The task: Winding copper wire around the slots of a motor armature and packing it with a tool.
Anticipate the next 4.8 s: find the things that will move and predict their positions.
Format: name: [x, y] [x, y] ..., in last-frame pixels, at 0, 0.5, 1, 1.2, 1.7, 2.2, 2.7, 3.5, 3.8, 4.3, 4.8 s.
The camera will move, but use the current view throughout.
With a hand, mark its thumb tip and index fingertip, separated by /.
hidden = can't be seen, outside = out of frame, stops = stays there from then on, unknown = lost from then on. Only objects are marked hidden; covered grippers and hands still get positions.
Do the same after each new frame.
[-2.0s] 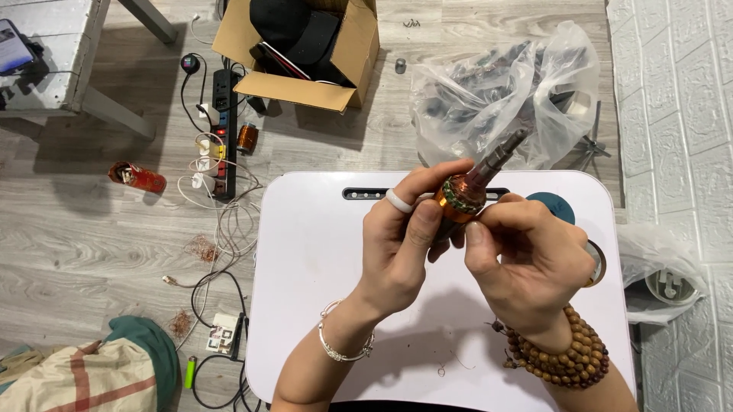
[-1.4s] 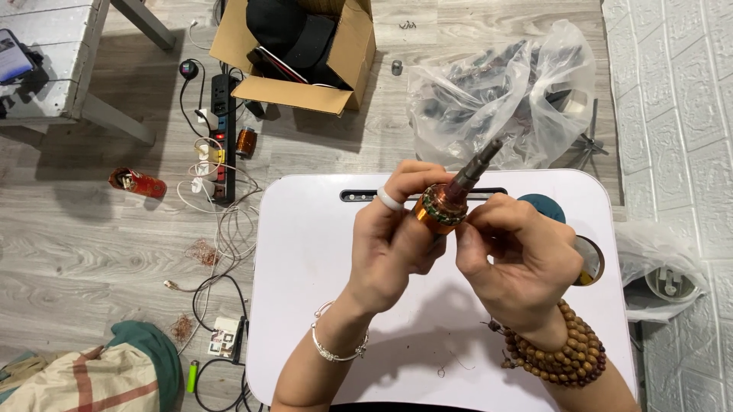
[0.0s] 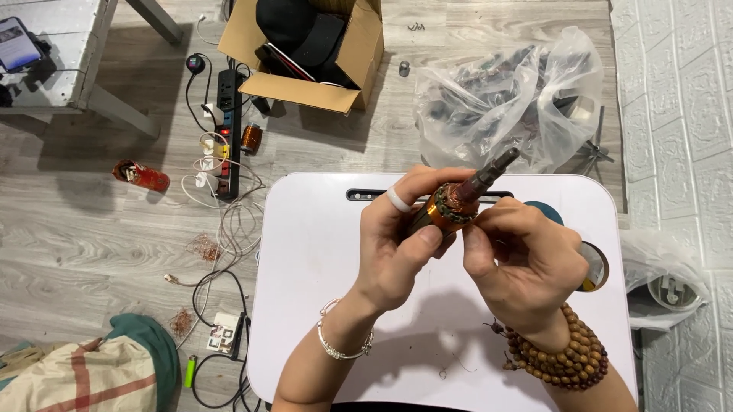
copper-wound motor armature: [451, 207] [447, 213] [451, 209] [465, 202] [482, 216] [482, 219] [471, 219] [475, 226] [494, 215] [476, 216] [480, 215]
left hand: [436, 226]/[468, 177] [446, 238]/[463, 185] [448, 233]/[468, 177] [462, 225]/[469, 160] [479, 241]/[493, 174] [473, 245]/[492, 187] [461, 244]/[483, 190] [470, 251]/[491, 192] [476, 228]/[495, 173] [453, 224]/[490, 182] [463, 229]/[487, 178]
right hand: [470, 226]/[481, 226] [465, 233]/[474, 230] [466, 229]/[475, 229] [477, 224]/[487, 223] [488, 234]/[497, 239] [490, 241]/[497, 246] [489, 236]/[498, 239] [488, 241]/[498, 246] [497, 234]/[506, 237] stops

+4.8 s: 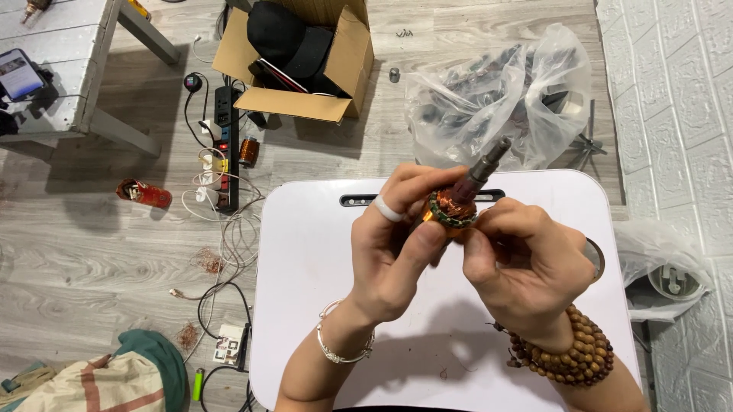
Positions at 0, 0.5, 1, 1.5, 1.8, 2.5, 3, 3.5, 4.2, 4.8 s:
copper-wound motor armature: [451, 211] [447, 225] [447, 218] [444, 214] [438, 219] [449, 209] [444, 208] [442, 212] [445, 211] [454, 203]
left hand: [433, 225]/[457, 174] [417, 235]/[463, 192] [430, 238]/[465, 183] [422, 229]/[462, 177] [435, 240]/[455, 189] [453, 235]/[457, 158] [434, 234]/[458, 169] [441, 239]/[456, 182] [442, 232]/[464, 189] [444, 222]/[458, 171]
right hand: [471, 226]/[482, 230] [474, 226]/[480, 220] [476, 220]/[481, 220] [472, 223]/[481, 218] [467, 223]/[475, 220] [477, 220]/[483, 213] [461, 228]/[474, 233] [460, 230]/[472, 230] [462, 229]/[473, 236] [472, 217]/[482, 213]

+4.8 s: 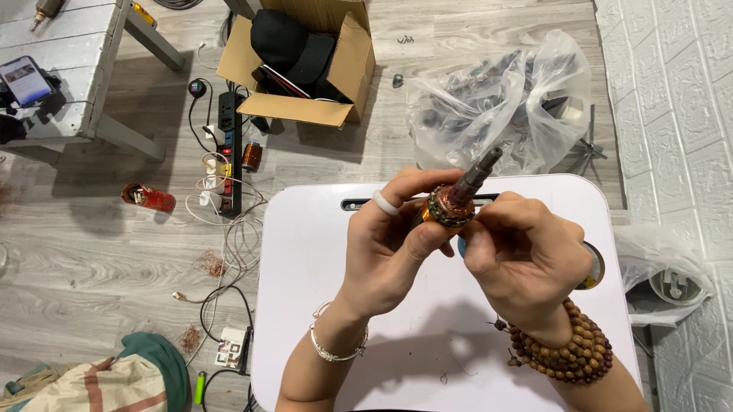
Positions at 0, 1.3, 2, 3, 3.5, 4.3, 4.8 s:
copper-wound motor armature: [450, 208] [455, 222] [449, 211] [441, 214] [442, 216] [439, 207] [451, 202]
left hand: [441, 227]/[454, 177] [420, 221]/[468, 188] [434, 226]/[455, 184] [431, 237]/[456, 187] [435, 249]/[460, 193] [430, 230]/[454, 173] [434, 222]/[450, 156]
right hand: [469, 222]/[478, 218] [476, 236]/[475, 216] [467, 224]/[478, 220] [466, 226]/[473, 220] [469, 228]/[476, 225] [463, 222]/[471, 225] [470, 220]/[478, 216]

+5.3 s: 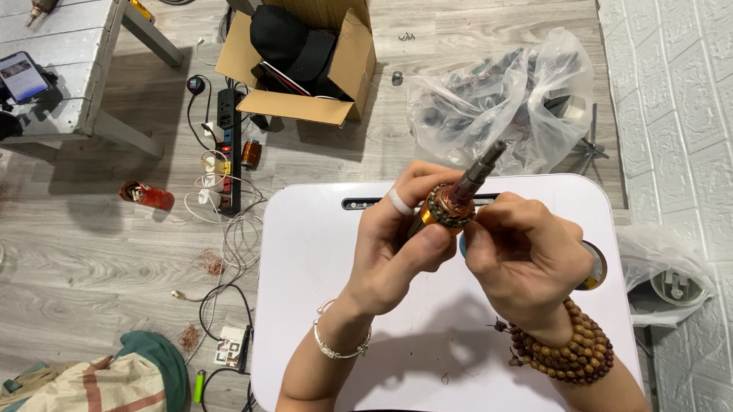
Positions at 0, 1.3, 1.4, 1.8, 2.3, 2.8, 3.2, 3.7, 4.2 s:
copper-wound motor armature: [449, 209] [459, 203] [462, 202] [456, 208] [462, 211] [459, 216] [465, 210] [452, 215] [448, 218]
left hand: [443, 229]/[463, 182] [444, 217]/[464, 157] [444, 217]/[454, 160] [426, 206]/[467, 176] [442, 216]/[472, 184] [440, 221]/[475, 190] [443, 223]/[469, 167] [442, 236]/[464, 183] [440, 243]/[460, 188]
right hand: [470, 221]/[480, 217] [469, 226]/[483, 230] [472, 225]/[482, 225] [467, 230]/[480, 232] [475, 237]/[487, 236] [471, 241]/[478, 231] [472, 234]/[486, 228] [469, 232]/[483, 235] [465, 235]/[477, 238]

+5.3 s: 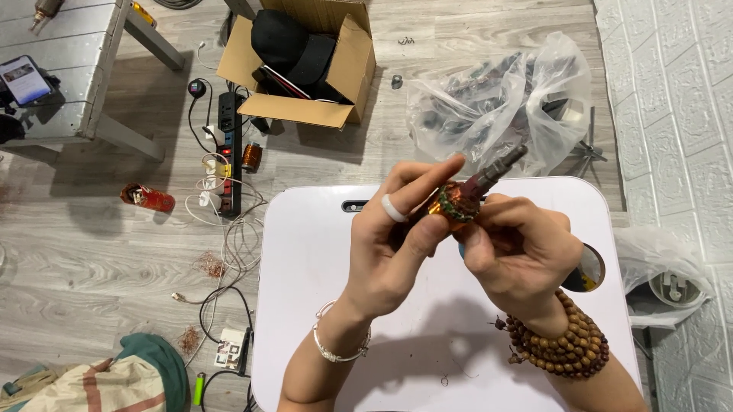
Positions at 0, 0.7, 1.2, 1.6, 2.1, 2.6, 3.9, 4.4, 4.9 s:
left hand: [439, 216]/[452, 162] [448, 236]/[464, 184] [438, 226]/[469, 169] [446, 236]/[458, 178] [444, 238]/[459, 185] [440, 225]/[462, 165] [447, 230]/[459, 173] [448, 232]/[452, 180] [442, 239]/[448, 187]

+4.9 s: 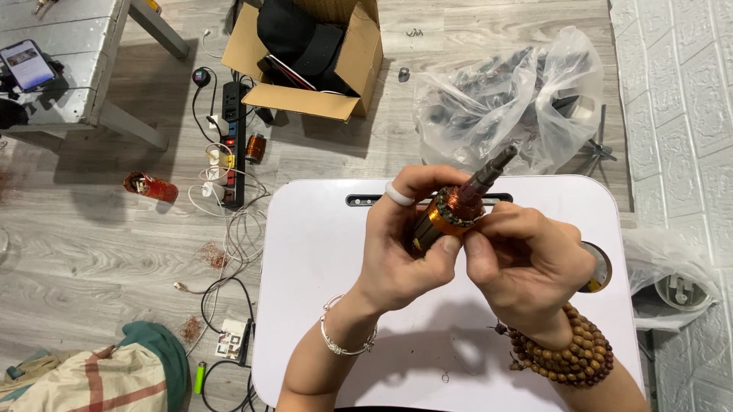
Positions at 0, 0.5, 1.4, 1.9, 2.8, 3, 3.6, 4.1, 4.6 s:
copper-wound motor armature: [454, 212] [450, 215] [458, 205] [457, 206] [469, 196] [465, 199] [452, 211] [455, 211] [473, 201]
left hand: [450, 238]/[459, 184] [460, 240]/[459, 186] [447, 227]/[471, 173] [463, 233]/[471, 180] [450, 211]/[475, 153] [441, 206]/[475, 154] [442, 240]/[466, 184] [460, 237]/[473, 181] [459, 220]/[477, 157]
right hand: [472, 231]/[482, 231] [473, 231]/[482, 231] [474, 225]/[484, 232] [475, 227]/[486, 231] [482, 216]/[492, 225] [482, 218]/[491, 228] [476, 227]/[484, 231] [479, 227]/[486, 229] [494, 219]/[500, 227]

